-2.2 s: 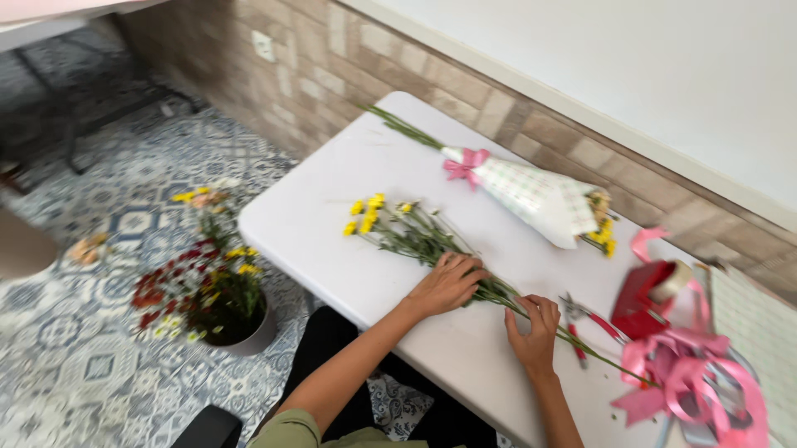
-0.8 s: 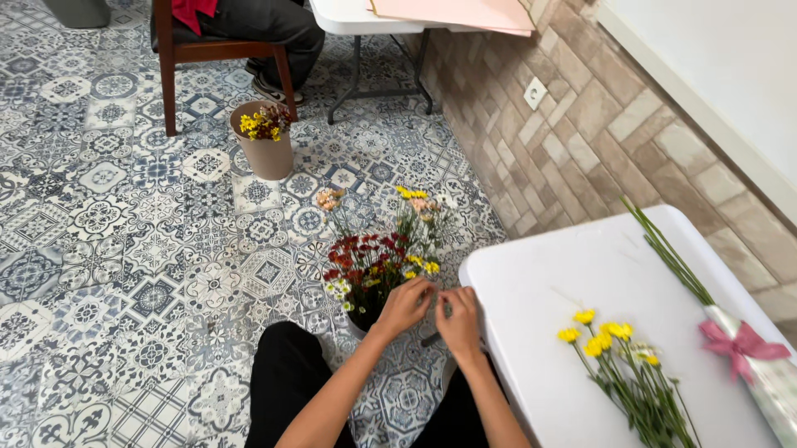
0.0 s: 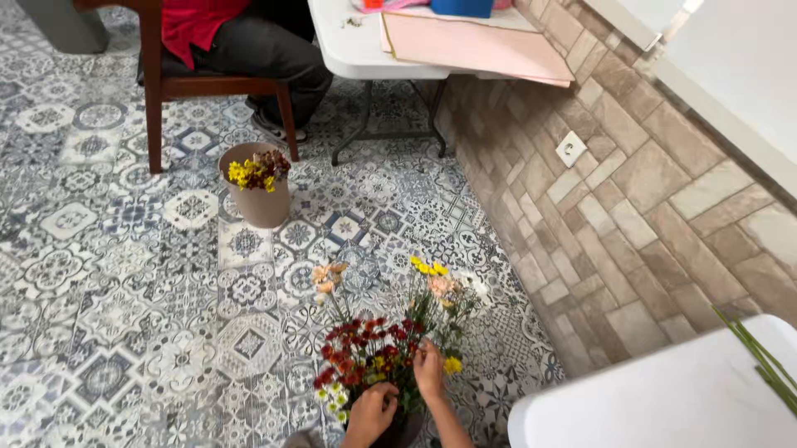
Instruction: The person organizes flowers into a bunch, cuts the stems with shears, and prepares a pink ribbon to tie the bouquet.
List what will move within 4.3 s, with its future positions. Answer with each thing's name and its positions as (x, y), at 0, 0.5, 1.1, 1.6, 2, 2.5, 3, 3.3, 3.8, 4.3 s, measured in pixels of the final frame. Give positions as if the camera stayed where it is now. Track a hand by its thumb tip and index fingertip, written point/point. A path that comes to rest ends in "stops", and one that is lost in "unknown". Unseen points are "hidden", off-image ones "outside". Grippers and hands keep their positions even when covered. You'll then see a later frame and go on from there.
peach-pink flower stem: (433, 317) (435, 324) (439, 343) (436, 347) (430, 347) (422, 350) (438, 352) (439, 340) (441, 352) (472, 413)
left hand: (396, 398)/(399, 394) (398, 401)/(402, 402) (401, 405)/(407, 405) (415, 383)/(408, 347) (423, 368)/(426, 351) (434, 359)/(428, 367) (453, 374)/(433, 344) (454, 372)/(429, 336) (459, 383)/(439, 338) (488, 421)/(481, 419)
right hand: (418, 348)/(423, 334) (419, 338)/(425, 333) (435, 348)/(434, 344) (424, 352)/(421, 351) (424, 359)/(420, 354) (411, 377)/(418, 367) (414, 380)/(415, 385) (416, 378)/(416, 394) (420, 391)/(426, 402) (428, 439)/(430, 432)

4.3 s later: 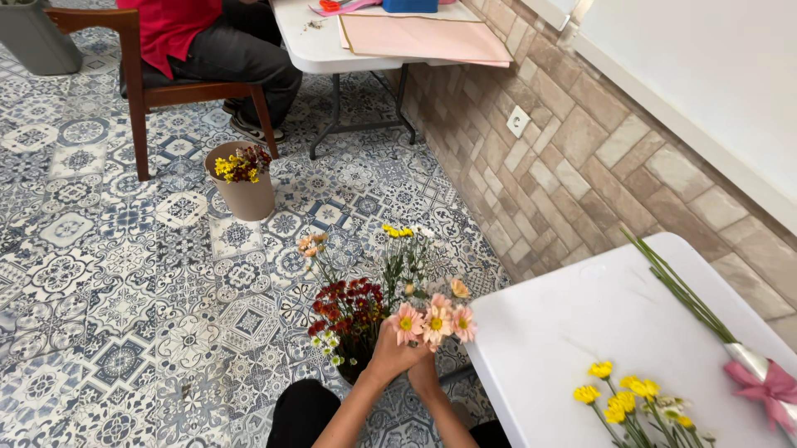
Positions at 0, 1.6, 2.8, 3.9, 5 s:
peach-pink flower stem: (426, 339) (429, 397) (543, 418) outside outside
left hand: (435, 338)/(429, 337) (438, 398)/(431, 380) (618, 439)/(610, 422) (658, 400)/(657, 383) (674, 434)/(652, 426)
right hand: (399, 376)/(401, 372) outside outside outside outside

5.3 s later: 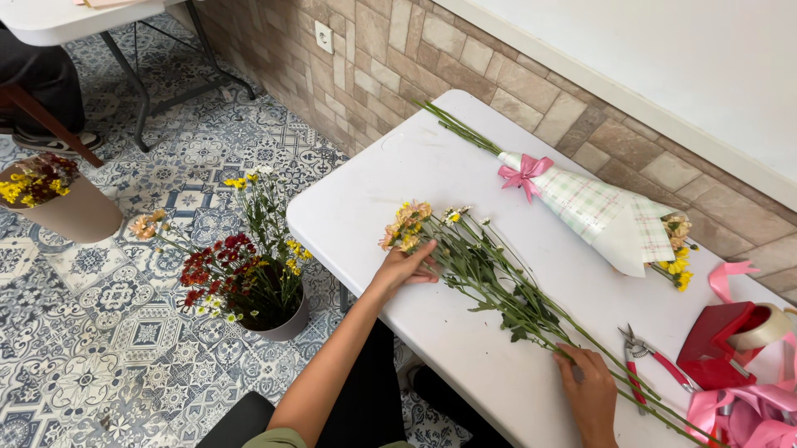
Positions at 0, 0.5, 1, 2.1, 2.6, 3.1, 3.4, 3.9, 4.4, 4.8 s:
bunch of yellow and white flowers: (523, 299) (523, 299) (521, 297) (493, 285) (481, 287) (482, 289) (481, 289) (488, 293) stops
peach-pink flower stem: (501, 305) (502, 313) (503, 313) (465, 295) (461, 291) (462, 297) stops
red-handled shears: (644, 361) (644, 361) (644, 361) (644, 361) (650, 354) (737, 374) (753, 419) outside outside outside
left hand: (438, 243)/(436, 264) (455, 298)/(414, 302) (504, 317)/(505, 314) (581, 377)/(596, 335) (566, 366)/(566, 343) (569, 367)/(569, 347) (572, 369)/(569, 349) (578, 371)/(587, 362) (586, 365)/(586, 362) (585, 367)/(587, 363)
right hand: (558, 358)/(559, 347) (561, 359)/(562, 348) (554, 356)/(568, 348) (641, 373)/(667, 356) (627, 348)/(648, 337) outside/(761, 361) (795, 422)/(779, 426) outside outside outside

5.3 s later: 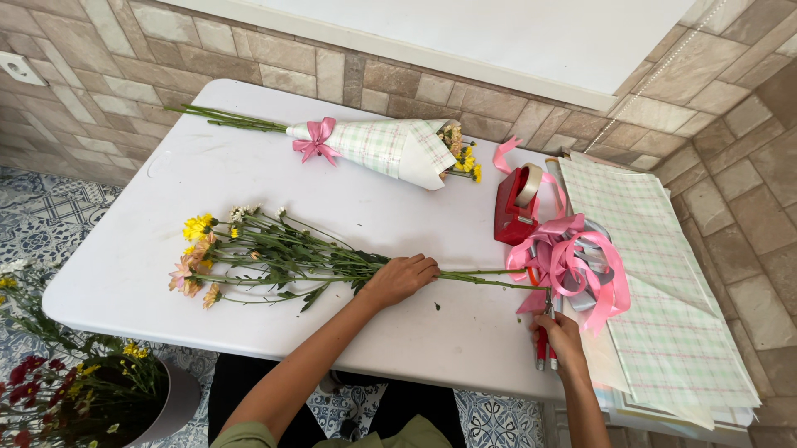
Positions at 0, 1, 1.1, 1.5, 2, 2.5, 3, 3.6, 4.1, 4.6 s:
peach-pink flower stem: (318, 277) (317, 278) (317, 278) (318, 277) (320, 270) (321, 269) (326, 262) (325, 260) (328, 271) (329, 263)
red-handled shears: (545, 333) (546, 332) (545, 332) (541, 294) (430, 222) (426, 223) (422, 230) stops
left hand: (435, 275)/(435, 271) (434, 277)/(434, 273) (434, 278)/(433, 274) (431, 281)/(429, 277) (402, 277)/(397, 259) (399, 278)/(397, 262) (399, 276)/(395, 265) (329, 268)/(334, 259) (327, 265)/(325, 237) (324, 249)/(317, 239)
right hand: (538, 321)/(536, 322) (536, 320)/(537, 332) (537, 323)/(536, 330) (526, 301)/(542, 287) (417, 230)/(422, 207) (411, 231)/(419, 211) (410, 282)/(406, 267) (415, 285)/(409, 273) (406, 317)/(411, 290) (421, 273)/(416, 258)

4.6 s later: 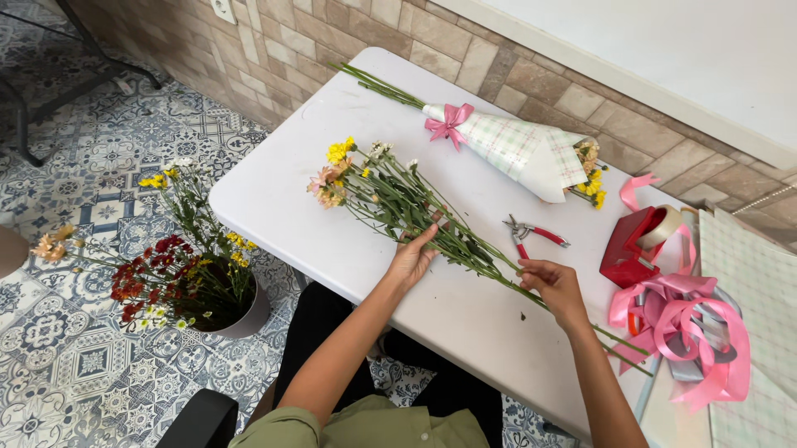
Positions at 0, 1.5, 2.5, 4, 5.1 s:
bunch of yellow and white flowers: (448, 231) (449, 223) (443, 215) stops
dark red flower stem: hidden hidden hidden (182, 262) (205, 266)
left hand: (437, 224)/(431, 213) (407, 253)/(396, 275) (227, 280)/(234, 282) (188, 281)/(173, 283) (207, 277)/(204, 282)
right hand: (521, 276)/(520, 261) (489, 279)/(489, 269) (211, 274)/(210, 274) (215, 261)/(212, 262) (223, 281)/(221, 270)

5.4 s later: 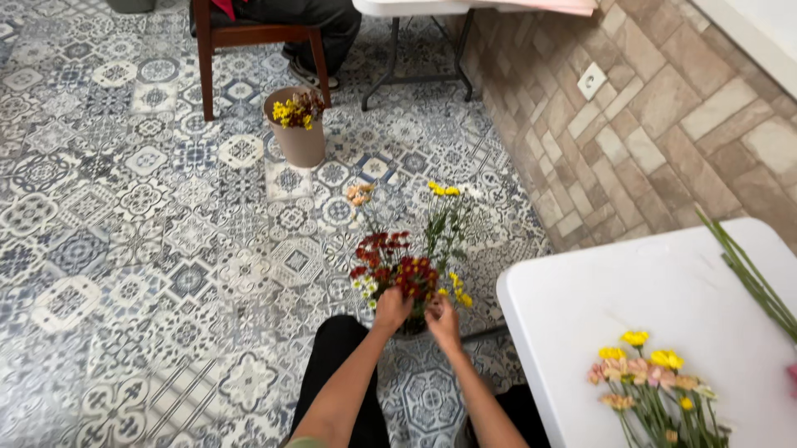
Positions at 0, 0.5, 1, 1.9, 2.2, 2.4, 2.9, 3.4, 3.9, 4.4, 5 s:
bunch of yellow and white flowers: (666, 404) (666, 404) (666, 404) (666, 404) (666, 404) (666, 404) (666, 404) outside outside outside outside
peach-pink flower stem: (648, 396) (648, 396) (648, 396) (648, 396) (648, 396) (648, 396) (648, 396) (630, 446) outside (606, 437) (604, 431)
dark red flower stem: (416, 286) (452, 305) (602, 353) outside outside outside outside outside outside outside outside
left hand: (412, 294)/(401, 302) (438, 301)/(425, 307) (563, 377)/(573, 345) outside outside outside outside outside outside outside outside
right hand: (423, 309)/(431, 292) (441, 311)/(445, 302) (529, 352)/(526, 343) outside outside outside outside outside outside outside outside

